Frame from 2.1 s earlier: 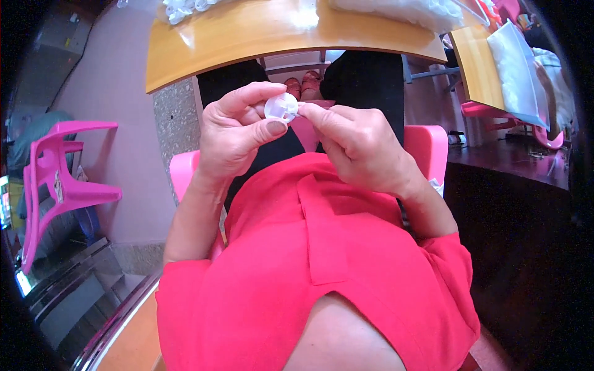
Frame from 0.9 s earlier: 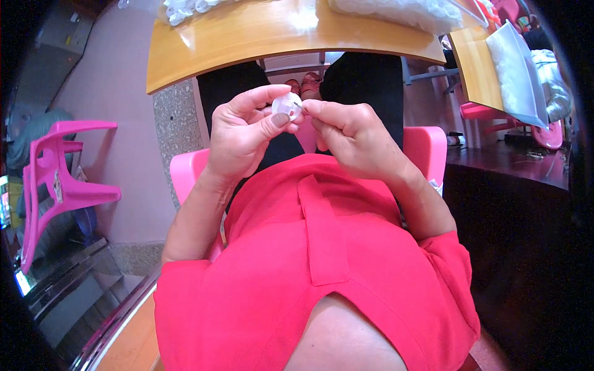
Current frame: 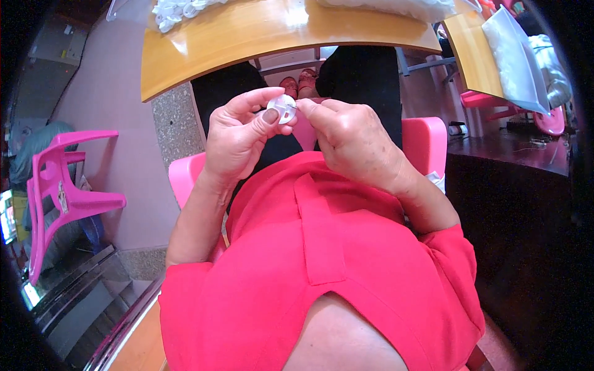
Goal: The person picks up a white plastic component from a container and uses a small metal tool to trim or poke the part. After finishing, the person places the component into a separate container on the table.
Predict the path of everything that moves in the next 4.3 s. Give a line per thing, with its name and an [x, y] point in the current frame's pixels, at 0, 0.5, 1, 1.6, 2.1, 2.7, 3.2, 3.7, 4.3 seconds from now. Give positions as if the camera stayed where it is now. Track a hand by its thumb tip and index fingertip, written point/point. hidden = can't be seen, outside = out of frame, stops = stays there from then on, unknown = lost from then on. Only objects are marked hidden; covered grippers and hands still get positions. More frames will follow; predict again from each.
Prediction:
white plastic component: [281, 109] [289, 117] [290, 117] [290, 120] [280, 107] [283, 110] [285, 112] [301, 131] [288, 121]
small metal trimming tool: [293, 107] [296, 116] [301, 114] [300, 119] [292, 113] [292, 111] [294, 118] [384, 156] [297, 125]
left hand: [272, 113]/[280, 90] [284, 123]/[289, 99] [280, 121]/[290, 99] [286, 130]/[289, 101] [273, 115]/[276, 90] unknown
right hand: [321, 124]/[305, 107] [315, 138]/[315, 125] [330, 139]/[324, 131] [327, 139]/[321, 128] [310, 127]/[301, 129] [308, 123]/[298, 128] [312, 141]/[312, 132] [322, 152]/[325, 144] [322, 142]/[318, 130]

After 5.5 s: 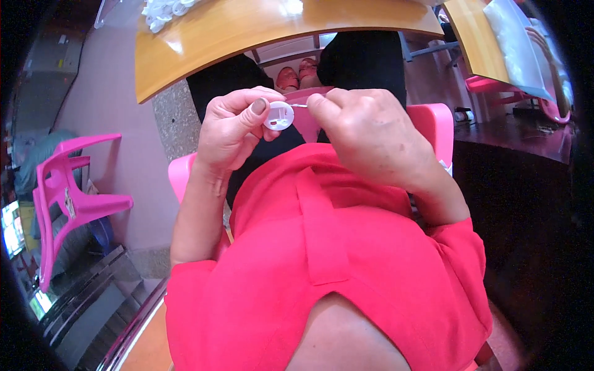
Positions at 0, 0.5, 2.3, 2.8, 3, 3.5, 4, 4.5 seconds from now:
white plastic component: [278, 116] [277, 113] hidden [194, 151] [200, 155] [199, 173] [208, 123] [283, 53]
small metal trimming tool: [301, 106] [300, 103] [317, 67] [323, 49] [317, 60] [327, 73] [325, 74] [302, 35]
left hand: [264, 102]/[281, 99] [255, 98]/[278, 97] outside [195, 160]/[196, 148] [199, 163]/[200, 152] [201, 178]/[198, 164] [210, 134]/[209, 119] [285, 68]/[283, 34]
right hand: [331, 125]/[327, 116] [333, 119]/[330, 111] [337, 88]/[336, 81] [335, 65]/[336, 66] [328, 73]/[331, 72] [336, 86]/[336, 74] [333, 84]/[327, 74] [295, 49]/[291, 52]

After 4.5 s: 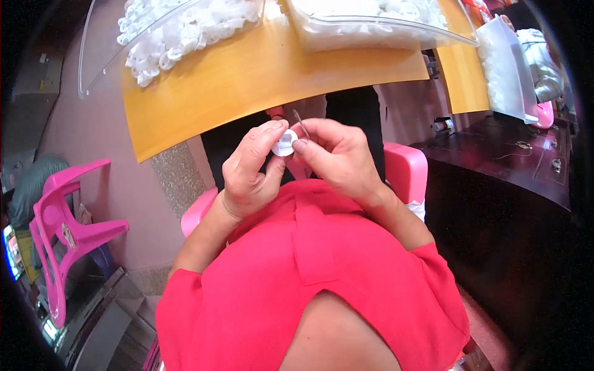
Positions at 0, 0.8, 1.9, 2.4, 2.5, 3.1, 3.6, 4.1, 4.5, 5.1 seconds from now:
white plastic component: [285, 143] [277, 151] [266, 136] [268, 136] [268, 137] [271, 135] [273, 137] [274, 144] [274, 140] [281, 144]
small metal trimming tool: [302, 124] [276, 122] [279, 143] [281, 145] [281, 143] [283, 135] [284, 137] [283, 143] [283, 140] [369, 172]
left hand: [286, 151]/[285, 128] [260, 141]/[281, 136] [262, 152]/[260, 119] [266, 150]/[264, 121] [265, 149]/[264, 121] [269, 147]/[267, 119] [271, 149]/[268, 122] [275, 156]/[274, 130] [277, 149]/[276, 122] [280, 155]/[279, 128]
right hand: [296, 143]/[291, 139] [293, 140]/[284, 134] [303, 161]/[287, 134] [304, 159]/[288, 133] [302, 158]/[286, 133] [305, 155]/[294, 133] [305, 159]/[297, 137] [306, 161]/[300, 152] [309, 159]/[304, 150] [304, 161]/[308, 152]

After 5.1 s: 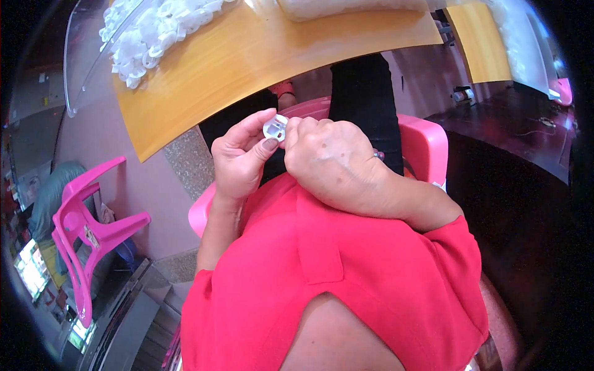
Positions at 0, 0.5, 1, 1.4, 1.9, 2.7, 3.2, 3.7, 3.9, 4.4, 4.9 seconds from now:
white plastic component: [276, 129] [277, 135] [267, 126] [269, 124] [267, 128] [279, 131] [267, 129] [270, 130] [272, 131] [214, 94] hidden
small metal trimming tool: [379, 155] [287, 129] [283, 121] [281, 125] [278, 133] [378, 148] [285, 131] [279, 135] [279, 137] [286, 113] [309, 124]
left hand: [276, 142]/[272, 111] [280, 150]/[275, 120] [273, 141]/[262, 108] [278, 138]/[264, 107] [275, 140]/[263, 112] [282, 143]/[278, 119] [265, 147]/[264, 111] [267, 144]/[267, 112] [270, 143]/[271, 115] [220, 109]/[205, 84] outside
right hand: [302, 146]/[306, 136] [316, 149]/[309, 141] [308, 138]/[298, 132] [301, 140]/[296, 137] [298, 151]/[296, 139] [309, 150]/[308, 137] [319, 150]/[307, 134] [306, 152]/[301, 137] [306, 150]/[304, 138] [323, 133]/[317, 117] [327, 137]/[327, 133]

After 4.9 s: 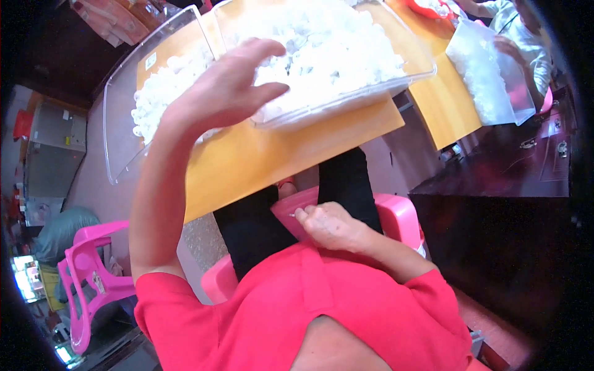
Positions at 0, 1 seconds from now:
left hand: [272, 90]/[272, 57] [295, 90]/[297, 70]

